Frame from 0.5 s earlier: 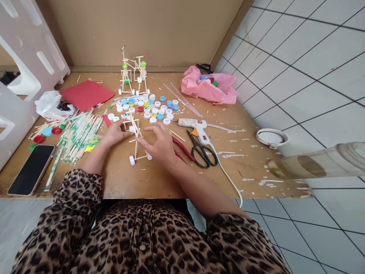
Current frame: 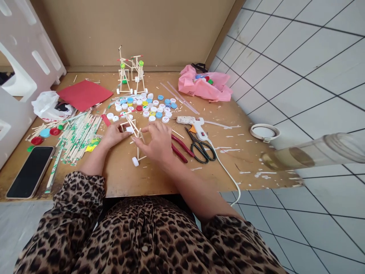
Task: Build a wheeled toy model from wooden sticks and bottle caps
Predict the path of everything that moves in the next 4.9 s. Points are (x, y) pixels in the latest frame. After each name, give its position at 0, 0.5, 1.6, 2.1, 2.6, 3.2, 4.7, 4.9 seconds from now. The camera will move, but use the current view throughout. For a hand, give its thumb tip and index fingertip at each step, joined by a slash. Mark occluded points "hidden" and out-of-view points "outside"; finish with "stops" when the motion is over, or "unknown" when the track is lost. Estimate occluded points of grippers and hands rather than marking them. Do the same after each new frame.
right hand: (131, 136)/(140, 133) (133, 133)/(139, 134) (136, 130)/(139, 134) (136, 130)/(138, 135) (132, 132)/(138, 133) (151, 128)/(153, 136) (164, 123)/(163, 123) (171, 119)/(166, 122)

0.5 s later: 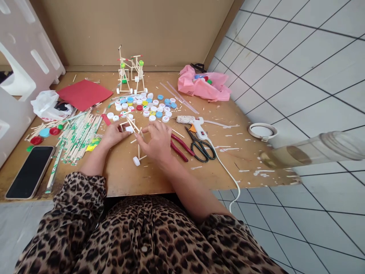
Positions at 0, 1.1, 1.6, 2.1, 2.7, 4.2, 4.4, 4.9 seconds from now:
right hand: (134, 132)/(140, 133) (136, 129)/(140, 133) (137, 130)/(139, 134) (133, 131)/(139, 132) (152, 127)/(154, 135) (165, 122)/(163, 123) (172, 118)/(167, 121) (179, 115)/(175, 115)

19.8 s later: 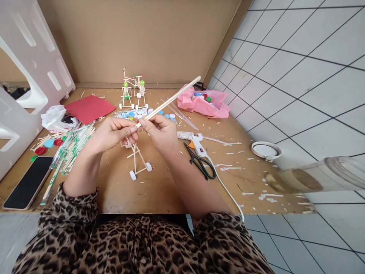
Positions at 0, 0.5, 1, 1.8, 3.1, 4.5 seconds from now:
wooden stick tricycle frame with white cap wheels: (135, 152) (135, 152) (134, 152) (134, 148) (160, 92) (158, 114)
pair of wooden chopsticks: (167, 104) (96, 57) (103, 89) (109, 107) (136, 134) (125, 122)
left hand: (141, 128)/(138, 135) (101, 96)/(103, 100) (104, 116)/(106, 118) (111, 127)/(111, 129) (133, 143)/(132, 147) (121, 136)/(121, 139)
right hand: (135, 117)/(139, 124) (138, 135)/(139, 133) (132, 158)/(131, 146) (130, 155)/(132, 148) (154, 91)/(157, 89) (152, 116)/(153, 113)

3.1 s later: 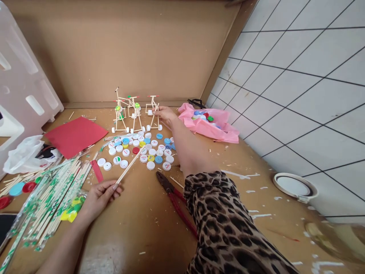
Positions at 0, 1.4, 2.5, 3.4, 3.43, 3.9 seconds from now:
wooden stick tricycle frame with white cap wheels: (154, 114) (154, 151) (133, 187) stops
pair of wooden chopsticks: (128, 168) (114, 154) (108, 165) (110, 165) (108, 172) (108, 172)
left hand: (123, 186)/(122, 186) (108, 175)/(108, 176) (101, 180)/(102, 184) (104, 179)/(103, 175) (100, 178)/(99, 174) (74, 204)/(74, 195)
right hand: (147, 113)/(151, 110) (146, 152)/(147, 147) (234, 160)/(227, 151) (183, 172)/(181, 171) (182, 174)/(180, 175) (180, 183)/(175, 184)

